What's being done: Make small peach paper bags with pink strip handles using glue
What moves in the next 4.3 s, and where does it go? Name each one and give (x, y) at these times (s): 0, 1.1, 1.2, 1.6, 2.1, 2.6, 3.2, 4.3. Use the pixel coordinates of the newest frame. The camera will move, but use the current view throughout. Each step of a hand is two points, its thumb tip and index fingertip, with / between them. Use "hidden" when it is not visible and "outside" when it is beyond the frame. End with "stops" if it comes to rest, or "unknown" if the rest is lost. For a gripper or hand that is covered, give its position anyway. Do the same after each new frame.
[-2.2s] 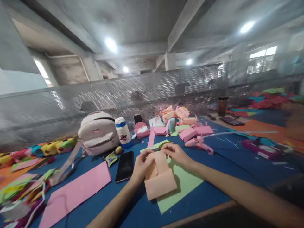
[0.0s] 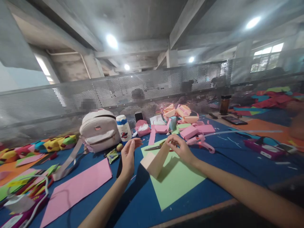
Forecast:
peach paper bag: (156, 161) (158, 169) (160, 172) (158, 166) (157, 157) (157, 159) (158, 161) (156, 159)
left hand: (135, 140)/(140, 140) (161, 157)/(158, 146) (161, 158)/(159, 148) (156, 154)/(153, 156) (157, 154)/(156, 160) (158, 154)/(158, 160) (160, 155)/(159, 161) (157, 153)/(154, 146)
right hand: (167, 142)/(168, 144) (166, 150)/(166, 152) (166, 151)/(165, 152) (167, 147)/(164, 143) (161, 152)/(163, 152) (163, 152)/(161, 151) (164, 154)/(161, 150) (163, 154)/(159, 152)

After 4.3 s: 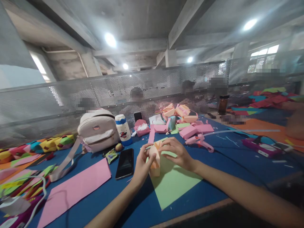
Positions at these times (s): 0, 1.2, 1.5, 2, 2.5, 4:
right hand: (163, 154)/(159, 152) (163, 154)/(158, 154) (162, 156)/(159, 155) (162, 156)/(160, 156) (162, 156)/(161, 156) (162, 163)/(160, 154)

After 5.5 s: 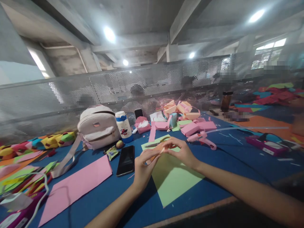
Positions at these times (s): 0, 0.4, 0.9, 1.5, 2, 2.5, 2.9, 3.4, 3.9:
left hand: (161, 155)/(164, 153) (160, 154)/(163, 153) (158, 154)/(163, 154) (159, 152)/(160, 153) (159, 154)/(161, 156) (159, 154)/(161, 156) (157, 152)/(157, 155) (158, 154)/(160, 157) (145, 141)/(149, 140)
right hand: (163, 151)/(162, 147) (163, 152)/(162, 151) (163, 151)/(162, 151) (165, 148)/(165, 150) (163, 150)/(164, 152) (163, 149)/(165, 150) (163, 146)/(167, 149) (163, 152)/(164, 153) (168, 145)/(166, 150)

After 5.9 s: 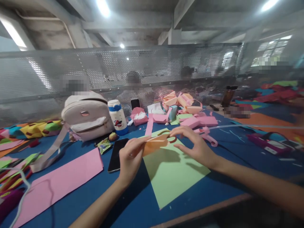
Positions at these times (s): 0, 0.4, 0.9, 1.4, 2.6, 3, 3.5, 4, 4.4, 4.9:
pink hot glue gun: (204, 133) (204, 133) (198, 131) (177, 134) (176, 133) (177, 133) (182, 133) (185, 134) stops
left hand: (144, 143)/(151, 139) (145, 141)/(149, 139) (144, 143)/(146, 144) (145, 144)/(148, 146) (147, 145)/(149, 147) (146, 144)/(148, 147) stops
right hand: (174, 143)/(170, 138) (213, 143)/(216, 138) (198, 138)/(198, 146) (177, 141)/(177, 148) (176, 139)/(184, 147) (177, 139)/(185, 148) (181, 139)/(190, 147) (184, 140)/(194, 148) stops

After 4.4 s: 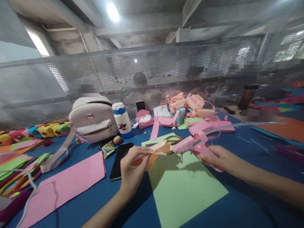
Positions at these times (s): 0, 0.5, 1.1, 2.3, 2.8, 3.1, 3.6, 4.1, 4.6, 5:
pink hot glue gun: (196, 144) (197, 143) (197, 143) (197, 144) (197, 145) (197, 146) (200, 145) (212, 141) (225, 143) (226, 145)
left hand: (150, 153)/(151, 155) (149, 153)/(150, 156) (149, 153)/(151, 155) (148, 153)/(150, 154) (147, 152)/(149, 154) (147, 152)/(149, 154) (147, 152)/(149, 154) (146, 151)/(147, 152) stops
right hand: (196, 154)/(207, 163) (196, 154)/(206, 163) (196, 153)/(207, 161) (197, 152)/(208, 162) (197, 153)/(208, 162) (197, 154)/(207, 164) (198, 153)/(205, 163) (208, 143)/(214, 155) (217, 144)/(218, 150) (219, 147)/(222, 154)

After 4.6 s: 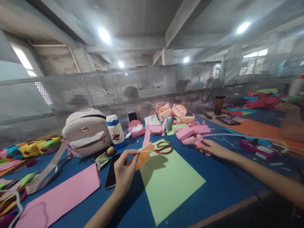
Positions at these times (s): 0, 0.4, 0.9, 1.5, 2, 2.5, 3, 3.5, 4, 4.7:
peach paper bag: (143, 155) (143, 155) (144, 156) (147, 162) (151, 165) (152, 165) (152, 166) (151, 166) (151, 168) (149, 171)
left hand: (138, 154)/(138, 155) (138, 155)/(139, 155) (138, 155)/(140, 155) (142, 159)/(143, 160) (146, 162)/(148, 163) (147, 163)/(149, 164) (147, 162)/(150, 164) (148, 163)/(150, 164) (149, 164)/(151, 166) (152, 166)/(153, 169)
right hand: (195, 144)/(198, 149) (196, 146)/(200, 152) (205, 163)/(200, 149) (154, 162)/(154, 152) (157, 158)/(157, 157) (158, 156)/(159, 158) (159, 156)/(159, 158) (159, 158)/(160, 159) (158, 160)/(160, 162) (156, 164)/(157, 165)

